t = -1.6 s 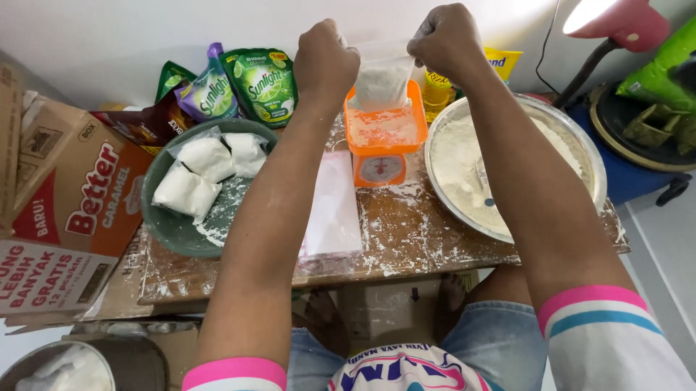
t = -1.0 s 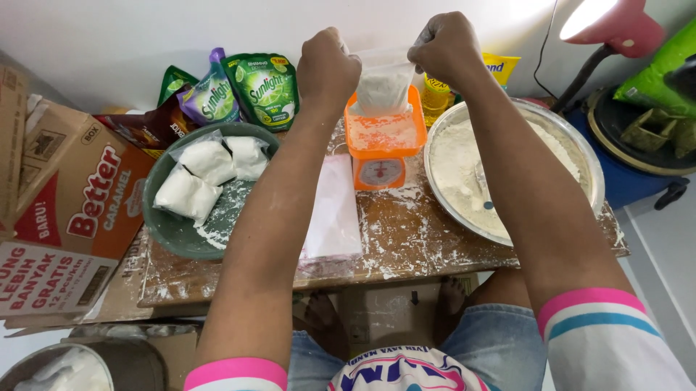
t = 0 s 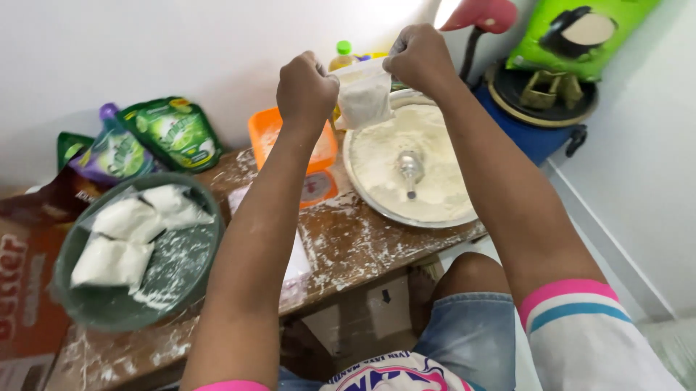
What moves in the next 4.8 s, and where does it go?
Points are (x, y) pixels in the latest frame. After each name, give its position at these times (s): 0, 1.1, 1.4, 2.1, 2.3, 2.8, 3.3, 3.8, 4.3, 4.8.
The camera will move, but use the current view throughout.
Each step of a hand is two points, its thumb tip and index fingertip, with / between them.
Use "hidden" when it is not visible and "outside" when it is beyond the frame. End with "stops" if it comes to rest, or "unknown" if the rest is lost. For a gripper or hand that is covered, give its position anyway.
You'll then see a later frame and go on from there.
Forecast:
small clear plastic bag of flour: (363, 96) (402, 109) (406, 115) (400, 124) (395, 132) (387, 143) (394, 139) (389, 145) stops
left hand: (323, 81)/(321, 84) (372, 100)/(370, 103) (387, 108)/(376, 99) (392, 116)/(389, 119) (385, 123)/(383, 129) (375, 141)/(374, 150) (379, 134)/(381, 141) (372, 141)/(370, 149) (367, 140)/(366, 147) (363, 140)/(364, 148)
right hand: (393, 64)/(398, 63) (425, 80)/(429, 77) (417, 88)/(423, 82) (406, 98)/(403, 90) (398, 105)/(401, 101) (388, 150)/(404, 131) (409, 143)/(411, 143) (404, 139)/(404, 137) (420, 157)/(418, 147) (414, 207)/(401, 189)

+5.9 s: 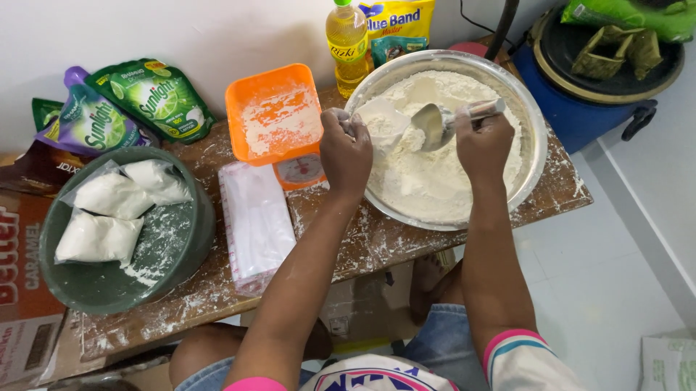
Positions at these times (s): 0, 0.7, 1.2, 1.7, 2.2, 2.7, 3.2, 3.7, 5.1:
small clear plastic bag of flour: (380, 125) (384, 128) (379, 122) (378, 124) (378, 124) (379, 125) (378, 125) (377, 126) (360, 130)
metal scoop: (450, 121) (451, 125) (465, 113) (465, 114) (465, 112) (466, 113) (466, 114) (467, 112) (374, 114)
left hand: (354, 119)/(348, 119) (370, 125)/(363, 129) (364, 139)/(367, 125) (359, 138)/(365, 124) (359, 138)/(365, 126) (359, 140)/(365, 127) (358, 141)/(357, 117) (358, 143)/(355, 117) (352, 142)/(348, 125)
right hand: (459, 112)/(465, 129) (487, 113)/(489, 119) (509, 107)/(507, 112) (509, 105)/(503, 111) (510, 104)/(505, 110) (512, 104)/(506, 109) (513, 102)/(506, 110) (515, 103)/(507, 111) (437, 71)/(441, 91)

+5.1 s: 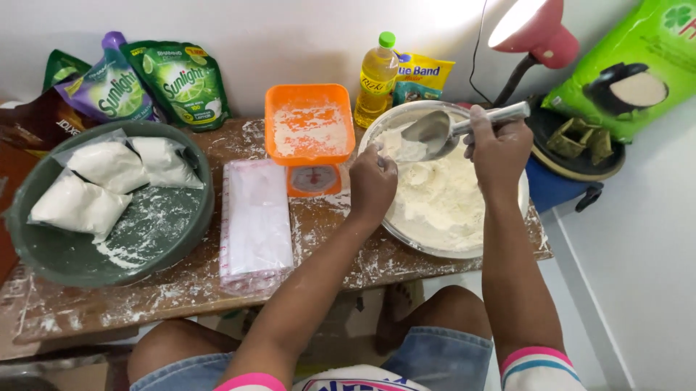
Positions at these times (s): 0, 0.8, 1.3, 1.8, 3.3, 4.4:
metal scoop: (448, 130) (430, 119) (437, 117) (479, 113) (427, 178) (428, 183)
left hand: (386, 160)/(382, 144) (383, 158)/(378, 144) (384, 159)/(378, 145) (381, 159)/(377, 144) (381, 159)/(378, 148) (381, 142)/(376, 131)
right hand: (477, 110)/(477, 127) (444, 87)/(460, 108) (454, 86)/(470, 101) (507, 89)/(505, 106) (429, 192)/(426, 177) (422, 117)/(424, 117)

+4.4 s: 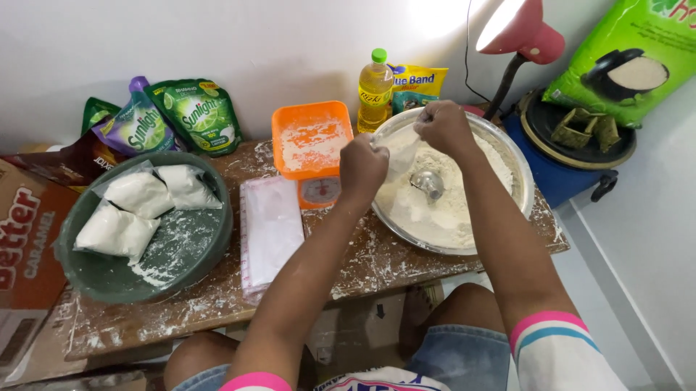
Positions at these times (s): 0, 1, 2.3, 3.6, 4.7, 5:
small clear plastic bag of flour: (398, 150) (420, 121) (415, 122) (423, 107) (307, 116) (309, 118)
left hand: (379, 150)/(375, 141) (389, 98)/(388, 104) (389, 98)/(382, 90) (394, 79)/(394, 76) (263, 92)/(270, 90) (266, 99)/(274, 95)
right hand: (418, 126)/(419, 126) (451, 92)/(453, 93) (450, 98)/(445, 96) (461, 79)/(462, 82) (339, 86)/(340, 88) (339, 91)/(338, 92)

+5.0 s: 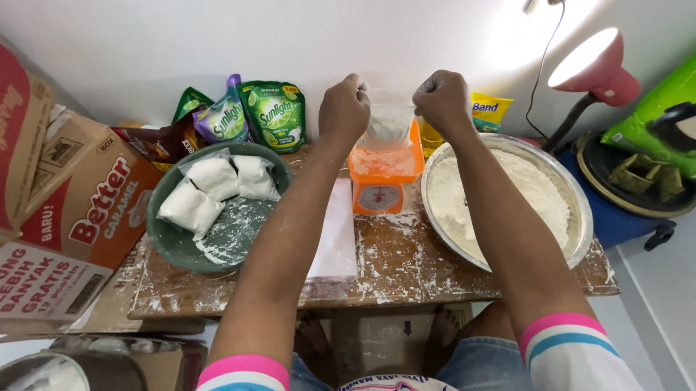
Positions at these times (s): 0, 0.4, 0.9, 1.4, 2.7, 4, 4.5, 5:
left hand: (356, 97)/(363, 95) (360, 105)/(364, 104) (358, 107)/(357, 103) (354, 102)/(354, 111) (362, 105)/(357, 112) (358, 84)/(355, 98) stops
right hand: (421, 99)/(421, 99) (418, 109)/(414, 111) (411, 105)/(413, 108) (414, 105)/(415, 107) (414, 107)/(414, 110) (421, 85)/(420, 86) stops

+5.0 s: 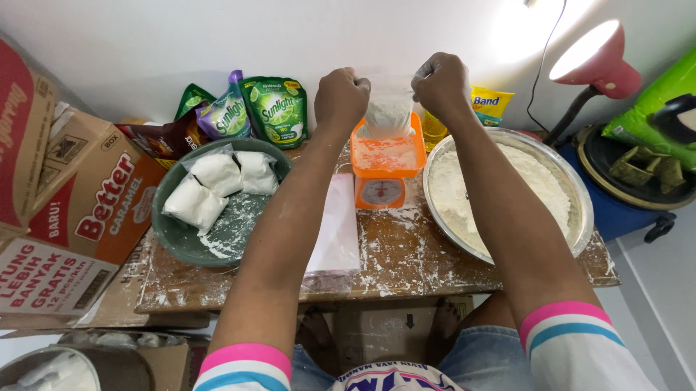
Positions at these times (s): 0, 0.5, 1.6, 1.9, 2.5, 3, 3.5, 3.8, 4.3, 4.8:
small clear plastic bag of flour: (388, 110) (388, 109) (389, 109) (389, 108) (397, 107) (457, 118) (509, 128) (503, 131) (498, 143) (479, 169)
left hand: (357, 83)/(354, 97) (356, 82)/(355, 96) (356, 82)/(355, 96) (356, 81)/(356, 93) (364, 79)/(362, 95) (428, 92)/(423, 106) (481, 105)/(475, 106) (479, 106)/(473, 104) (473, 127)/(465, 131) (460, 161)/(454, 165)
right hand: (421, 81)/(420, 84) (422, 81)/(421, 85) (421, 81)/(420, 84) (422, 81)/(421, 84) (430, 81)/(431, 82) (497, 90)/(496, 96) (554, 103)/(553, 107) (545, 107)/(545, 108) (528, 120)/(531, 122) (503, 149)/(506, 151)

